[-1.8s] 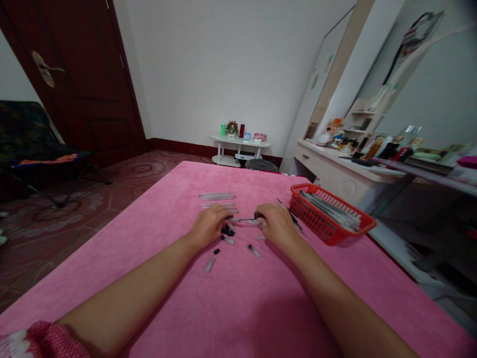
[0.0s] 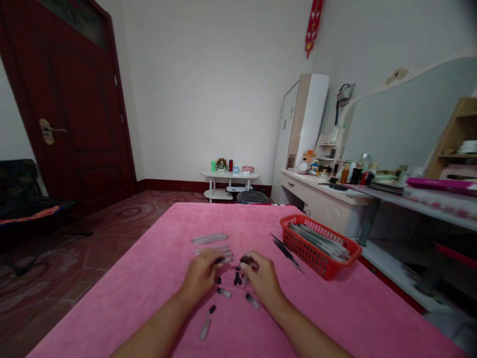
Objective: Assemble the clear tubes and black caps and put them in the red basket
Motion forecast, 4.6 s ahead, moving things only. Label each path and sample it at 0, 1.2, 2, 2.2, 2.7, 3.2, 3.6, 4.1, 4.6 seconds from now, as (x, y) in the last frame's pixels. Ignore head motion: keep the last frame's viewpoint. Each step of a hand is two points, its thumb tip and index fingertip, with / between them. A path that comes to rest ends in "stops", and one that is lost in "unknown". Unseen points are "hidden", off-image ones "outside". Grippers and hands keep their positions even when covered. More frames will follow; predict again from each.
clear pen tube: (222, 259) (223, 263) (228, 266) stops
right hand: (244, 265)/(240, 265) (243, 264)/(240, 262) (244, 266)/(240, 265) (244, 266)/(241, 267) (240, 266)/(243, 276) (244, 265)/(243, 268) (243, 266)/(242, 269) (241, 264)/(242, 267) (243, 263)/(244, 274)

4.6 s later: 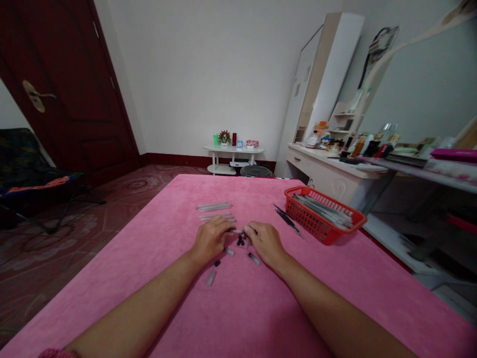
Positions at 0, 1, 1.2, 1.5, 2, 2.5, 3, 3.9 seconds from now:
clear pen tube: (233, 231) (234, 231) (221, 217) (212, 213) (214, 214) stops
small black cap: hidden hidden (229, 216) (219, 210) (222, 211) (202, 205) stops
clear pen cap: (229, 252) (229, 252) (229, 252) (228, 251) (251, 228) (251, 229) (249, 224) (245, 229)
left hand: (231, 231)/(236, 229) (228, 230)/(235, 229) (218, 220)/(223, 216) (216, 216)/(217, 213) (220, 219)/(221, 214) (218, 211)/(215, 211) stops
right hand: (247, 227)/(248, 237) (247, 225)/(247, 241) (248, 230)/(246, 233) (230, 254)/(232, 247) (251, 231)/(249, 229) (246, 236)/(247, 235) (247, 225)/(245, 230) (242, 226)/(246, 225)

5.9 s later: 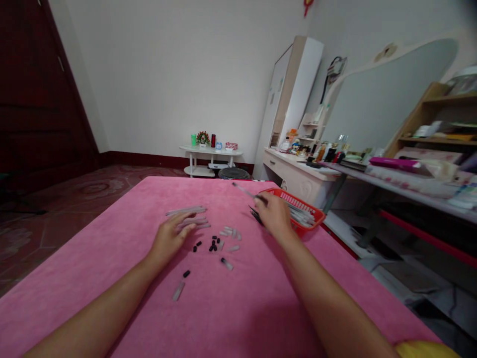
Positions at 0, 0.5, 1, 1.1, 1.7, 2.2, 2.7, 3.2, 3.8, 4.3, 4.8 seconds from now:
clear pen tube: (248, 193) (278, 202) hidden hidden hidden hidden hidden hidden hidden hidden hidden
clear pen tube: (201, 226) (201, 226) (199, 229) (199, 231) (198, 229) (198, 229) (209, 237) (178, 211) (198, 227) (206, 232) (207, 234)
thin black pen refill: hidden hidden hidden hidden (250, 222) (228, 229) (223, 235) hidden hidden hidden hidden
left hand: (197, 224)/(198, 215) (193, 231)/(199, 224) (193, 234)/(201, 231) (194, 235)/(200, 231) (192, 231)/(200, 231) (192, 231)/(200, 231) (198, 239)/(207, 237) (178, 217)/(183, 212) (190, 230)/(202, 225) (199, 235)/(206, 230) (199, 237)/(207, 232)
right hand: (257, 202)/(256, 202) (280, 202)/(279, 206) (265, 204)/(262, 202) (258, 213)/(254, 210) (260, 223)/(258, 223) (242, 230)/(238, 231) (231, 234)/(230, 236) (218, 238)/(218, 236) (222, 232)/(221, 232) stops

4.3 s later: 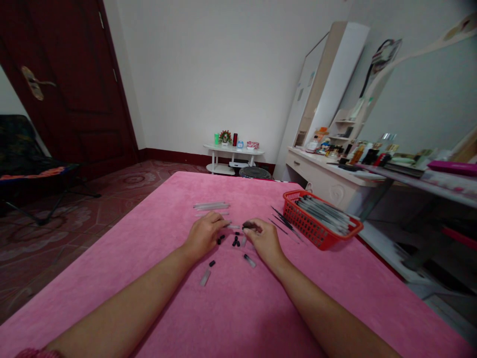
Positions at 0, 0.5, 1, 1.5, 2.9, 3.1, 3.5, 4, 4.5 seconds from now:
clear pen tube: (231, 227) (232, 229) (234, 229) (233, 229) (234, 230) (229, 224) (215, 211) (215, 215) (220, 218)
small black cap: (245, 226) (244, 227) hidden hidden hidden (239, 225) (216, 202) (199, 204) (201, 208)
clear pen cap: (244, 242) (244, 242) (244, 242) (244, 242) (244, 242) (244, 242) (243, 240) (247, 229) (246, 228)
left hand: (224, 229)/(231, 225) (224, 231)/(232, 228) (226, 232)/(234, 229) (225, 232)/(233, 229) (232, 235)/(235, 233) (224, 227)/(230, 224) (220, 218)/(221, 213) (218, 212)/(215, 210) (223, 216)/(218, 214)
right hand: (246, 230)/(242, 227) (245, 231)/(242, 229) (246, 227)/(245, 235) (246, 228)/(246, 235) (243, 229)/(246, 242) (246, 227)/(247, 239) (244, 245)/(240, 241) (246, 231)/(243, 231) (245, 230)/(242, 231)

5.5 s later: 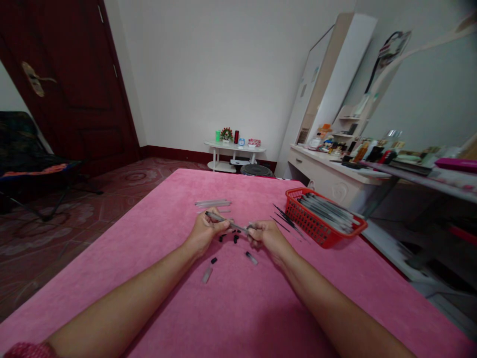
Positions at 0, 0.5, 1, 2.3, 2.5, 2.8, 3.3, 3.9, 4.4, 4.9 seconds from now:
clear pen tube: (231, 224) (247, 215) (308, 200) hidden hidden hidden hidden hidden hidden hidden
clear pen tube: hidden hidden (223, 220) (229, 226) (233, 229) (229, 215) (208, 200) (216, 205) (225, 215) (228, 219)
thin black pen refill: hidden hidden (282, 225) (251, 229) (250, 229) (243, 211) hidden hidden hidden hidden
small black cap: (208, 213) (229, 211) hidden hidden hidden hidden hidden hidden hidden hidden
small black cap: hidden hidden hidden hidden hidden hidden (239, 230) (239, 232) (249, 223) (250, 224)
left hand: (232, 223)/(219, 222) (221, 208)/(227, 225) (218, 222)/(223, 221) (224, 227)/(229, 228) (226, 231)/(232, 231) (220, 220)/(228, 217) (207, 208)/(211, 202) (215, 212)/(220, 206) (220, 218)/(228, 214) (222, 222)/(232, 218)
right hand: (248, 231)/(249, 236) (261, 220)/(259, 223) (311, 199)/(311, 194) (263, 231)/(259, 231) (260, 231)/(257, 231) (259, 215)/(258, 207) (253, 232)/(245, 226) (242, 238)/(236, 233) (248, 227)/(246, 227) (253, 229)/(247, 225)

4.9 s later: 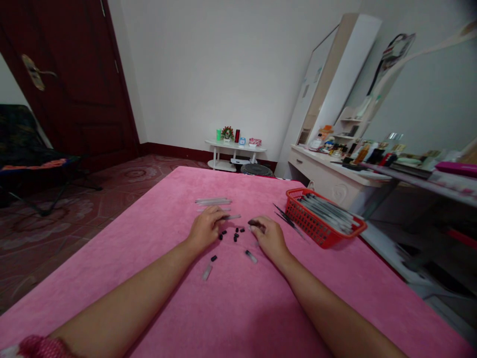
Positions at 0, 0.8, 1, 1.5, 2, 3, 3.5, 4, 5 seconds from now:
clear pen tube: (229, 218) (232, 222) (233, 222) (234, 226) (234, 226) (236, 229) (228, 214) (233, 225) (213, 204)
small black cap: (250, 223) (250, 221) (249, 221) (248, 223) hidden hidden (237, 211) (228, 206) (209, 194)
left hand: (222, 221)/(232, 217) (228, 224)/(233, 224) (228, 225)/(233, 225) (229, 228)/(235, 228) (232, 228)/(235, 228) (232, 230)/(237, 230) (219, 219)/(230, 213) (229, 227)/(235, 227) (217, 209)/(215, 204)
right hand: (253, 228)/(248, 224) (251, 226)/(247, 223) (249, 227)/(246, 224) (250, 226)/(247, 226) (247, 226)/(248, 229) (250, 224)/(252, 238) (232, 244)/(222, 242) (249, 225)/(247, 228) (220, 273)/(206, 274)

